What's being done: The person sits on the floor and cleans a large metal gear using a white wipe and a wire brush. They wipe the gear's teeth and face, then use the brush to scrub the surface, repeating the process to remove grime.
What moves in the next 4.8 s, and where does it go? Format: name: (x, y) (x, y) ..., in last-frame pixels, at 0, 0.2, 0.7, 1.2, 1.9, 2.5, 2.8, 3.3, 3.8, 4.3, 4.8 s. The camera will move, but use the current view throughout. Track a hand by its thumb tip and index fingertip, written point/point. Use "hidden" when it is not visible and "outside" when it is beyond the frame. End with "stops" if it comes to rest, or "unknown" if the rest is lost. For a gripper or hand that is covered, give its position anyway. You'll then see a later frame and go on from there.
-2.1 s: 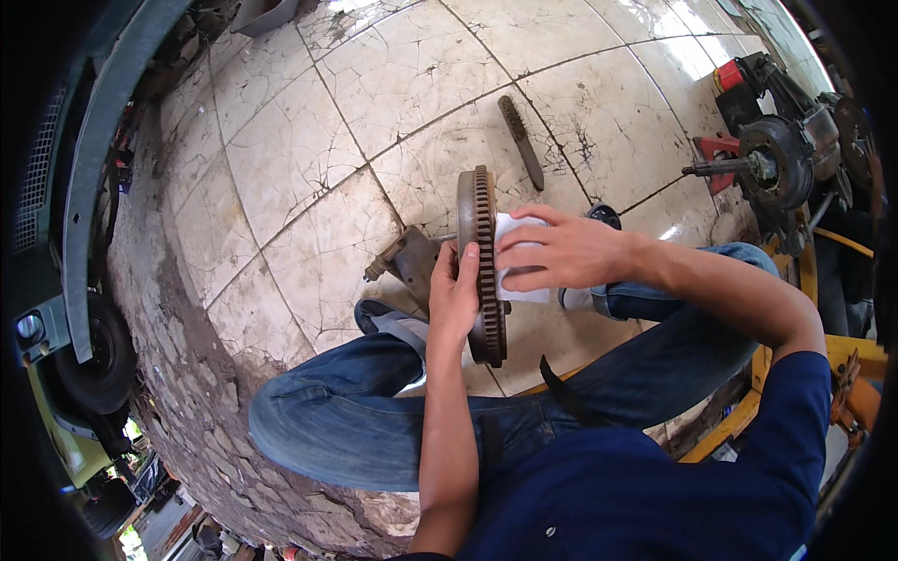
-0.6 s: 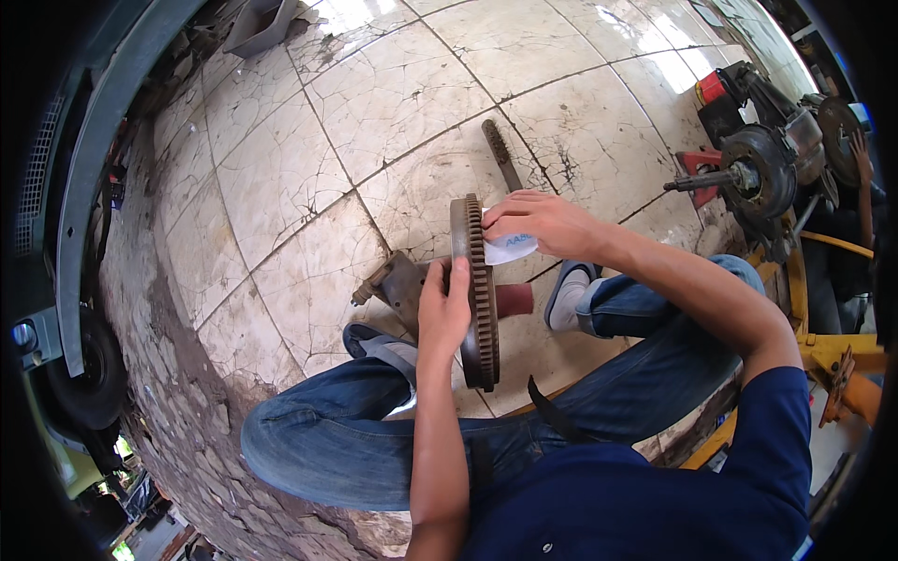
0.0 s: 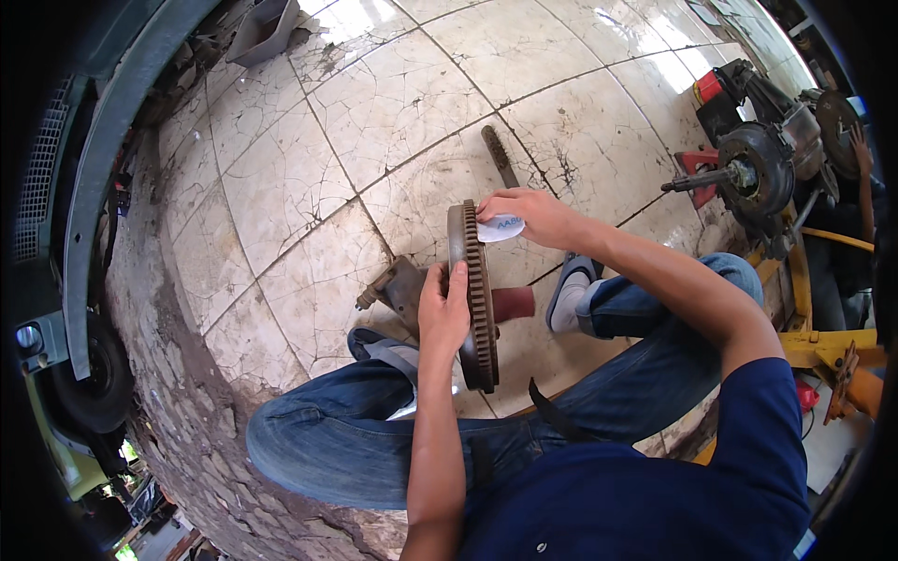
white-backed red sandpaper sheet (wipe): (501, 226) (505, 232) (497, 218) (503, 220) (502, 243) (504, 267) (502, 245) (497, 234) (510, 203) (490, 201) (494, 214)
right hand: (506, 224)/(485, 221) (508, 228)/(486, 227) (501, 216)/(482, 211) (512, 222)/(489, 218) (513, 238)/(487, 238) (515, 260)/(488, 263) (518, 244)/(482, 243) (509, 226)/(498, 229) (524, 203)/(513, 198) (505, 197)/(495, 194) (511, 214)/(494, 214)

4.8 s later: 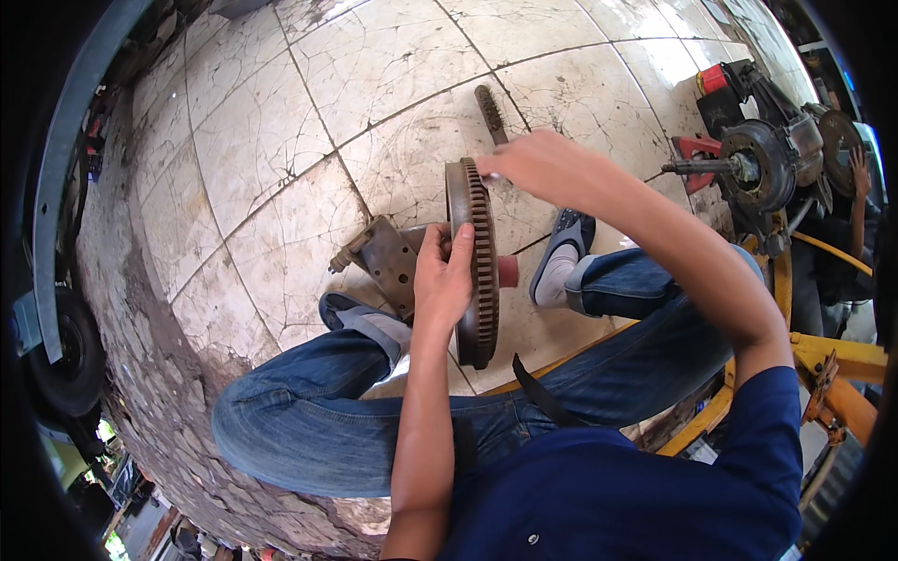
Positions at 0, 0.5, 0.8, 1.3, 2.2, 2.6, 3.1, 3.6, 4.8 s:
white-backed red sandpaper sheet (wipe): (491, 175) (496, 194) (516, 219) (503, 213) (516, 207) (530, 215) (510, 230) (506, 229) (501, 242)
left hand: (465, 223)/(469, 236) (461, 220)/(465, 233) (457, 219)/(462, 232) (458, 220)/(461, 235) (454, 222)/(457, 231) (454, 225)/(439, 214) (457, 226)/(439, 198) (450, 225)/(435, 199) (441, 223)/(430, 198)
right hand: (511, 176)/(491, 176) (521, 198)/(503, 189) (532, 234)/(514, 222) (531, 236)/(510, 217) (540, 219)/(506, 216) (547, 216)/(506, 224) (529, 231)/(496, 236) (522, 238)/(491, 239) (515, 246)/(484, 249)

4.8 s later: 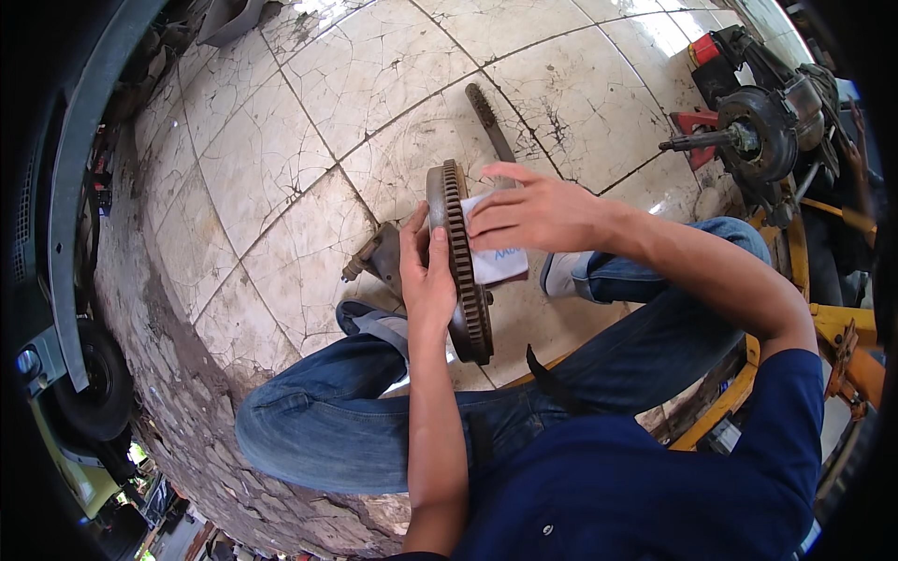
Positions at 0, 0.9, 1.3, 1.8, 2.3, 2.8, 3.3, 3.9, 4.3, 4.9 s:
white-backed red sandpaper sheet (wipe): (494, 240) (490, 257) (491, 255) (489, 252) (492, 244) (499, 245) (496, 185) (486, 192) (467, 202) (446, 213)
right hand: (508, 242)/(478, 248) (504, 258)/(476, 261) (506, 257)/(478, 260) (505, 260)/(479, 263) (509, 248)/(477, 253) (512, 244)/(487, 250) (515, 190)/(487, 179) (501, 207)/(458, 154) (482, 219)/(441, 180) (467, 225)/(453, 208)

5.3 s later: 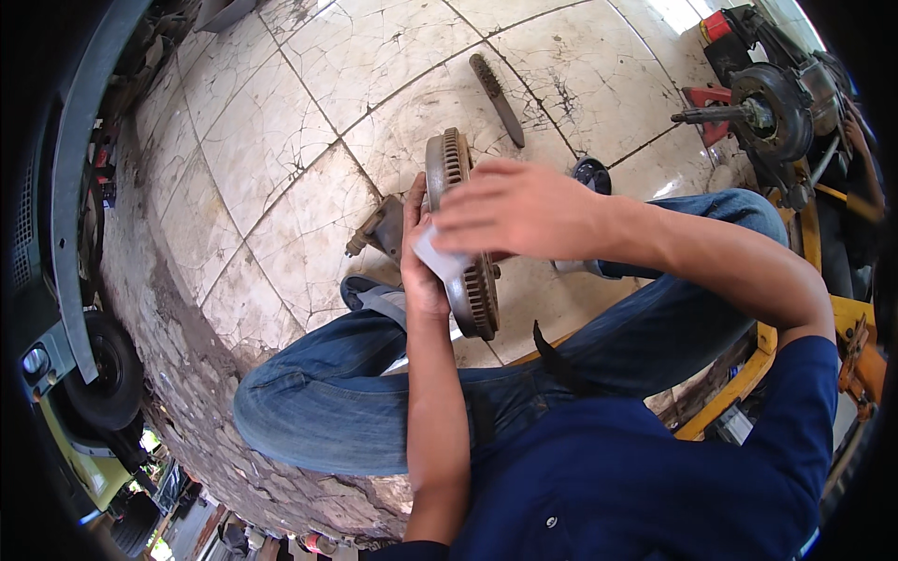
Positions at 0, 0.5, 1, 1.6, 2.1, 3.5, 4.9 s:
large toothed metal flywheel gear: (459, 234) (444, 233) (444, 233) (455, 236) (470, 230) (468, 231) (485, 219)
white-backed red sandpaper sheet (wipe): (446, 245) (467, 260) (468, 269) (479, 227) (489, 276) hidden hidden
wooden-handled wire brush: (498, 100) (498, 100) (498, 100) (498, 100) (498, 100) (498, 100) (544, 219)
left hand: (417, 216)/(423, 177) (404, 209)/(408, 181) (409, 206)/(415, 180) (423, 201)/(424, 176) (440, 199)/(429, 170) (440, 200)/(432, 168) (441, 161)/(432, 155)
right hand: (486, 245)/(448, 241) (498, 264)/(453, 270) (499, 272)/(454, 273) (509, 245)/(458, 255) (513, 264)/(467, 282) (561, 187)/(541, 166) (574, 282)/(580, 232)

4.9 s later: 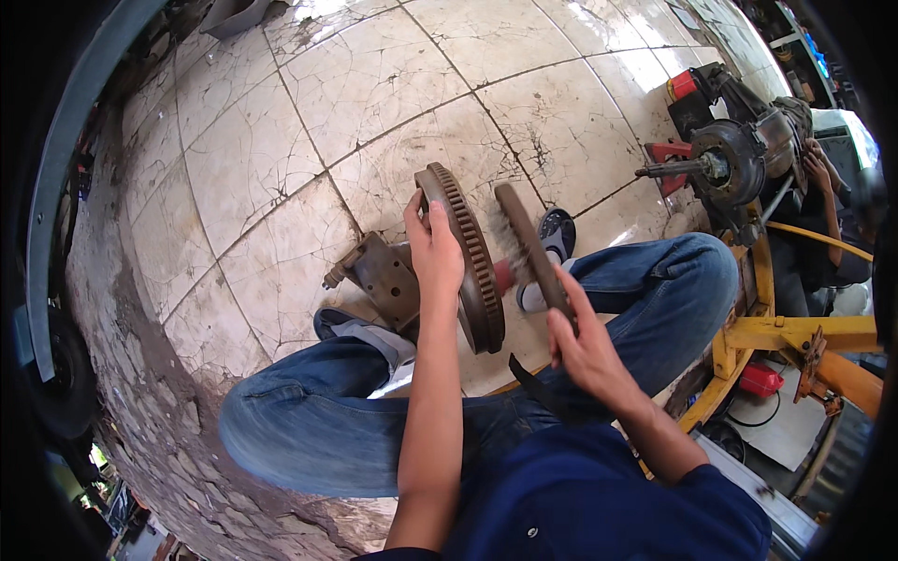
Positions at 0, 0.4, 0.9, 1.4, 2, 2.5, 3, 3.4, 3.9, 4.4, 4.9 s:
wooden-handled wire brush: (533, 252) (530, 286) (491, 193) (510, 256) (477, 182) (471, 192) (472, 198) (467, 191) (467, 196) (462, 208) (477, 203)
left hand: (435, 201)/(422, 195) (425, 203)/(417, 195) (427, 203)/(417, 194) (418, 208)/(411, 199) (417, 209)/(410, 199) (420, 211)/(413, 199) (423, 213)/(414, 202) (431, 212)/(419, 199) (429, 207)/(417, 195) (422, 211)/(412, 195) (434, 213)/(422, 195)
right hand: (548, 312)/(552, 269) (538, 351)/(549, 295) (509, 249)/(510, 195) (531, 331)/(536, 268) (503, 230)/(498, 180) (487, 245)/(486, 190) (491, 255)/(490, 199) (490, 251)/(488, 195) (497, 254)/(491, 198) (492, 264)/(485, 205) (504, 251)/(502, 195)

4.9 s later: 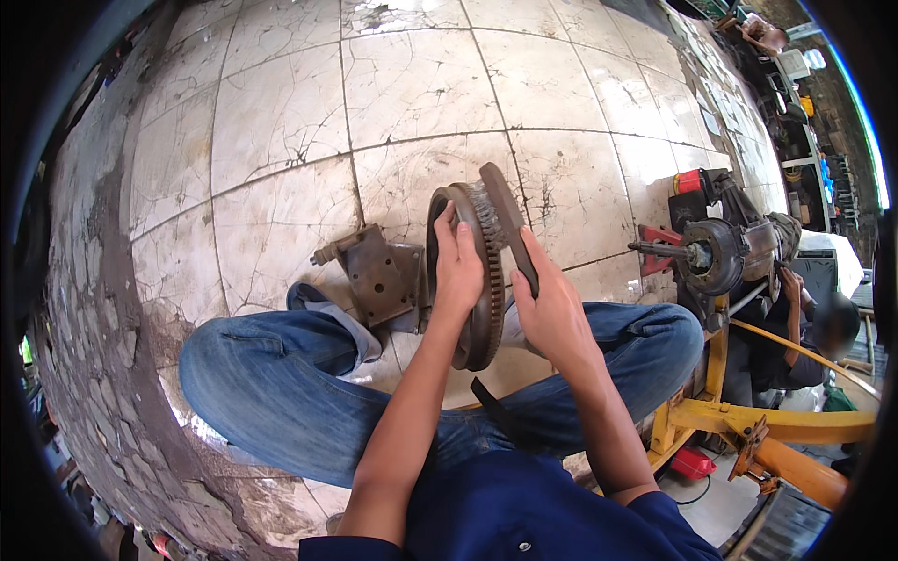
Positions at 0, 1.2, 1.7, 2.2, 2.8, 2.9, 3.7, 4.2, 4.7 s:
large toothed metal flywheel gear: (477, 275) (472, 274) (472, 275) (471, 279) stops
wooden-handled wire brush: (511, 227) (493, 201) (500, 221) (510, 255) (508, 247) (491, 224) (501, 254) (516, 251) (520, 305)
left hand: (460, 225)/(449, 206) (442, 219)/(435, 205) (441, 225)/(432, 209) (442, 236)/(434, 219) (436, 237)/(429, 220) (436, 232)/(430, 215) (438, 214)/(445, 226) (439, 219)/(449, 232) (442, 221)/(447, 232)
right hand: (517, 277)/(530, 228) (496, 248)/(508, 199) (500, 278)/(513, 227) (514, 322)/(528, 266) (514, 315)/(523, 259) (498, 283)/(505, 233) (506, 287)/(515, 256) (518, 297)/(529, 261) (522, 369)/(538, 319)

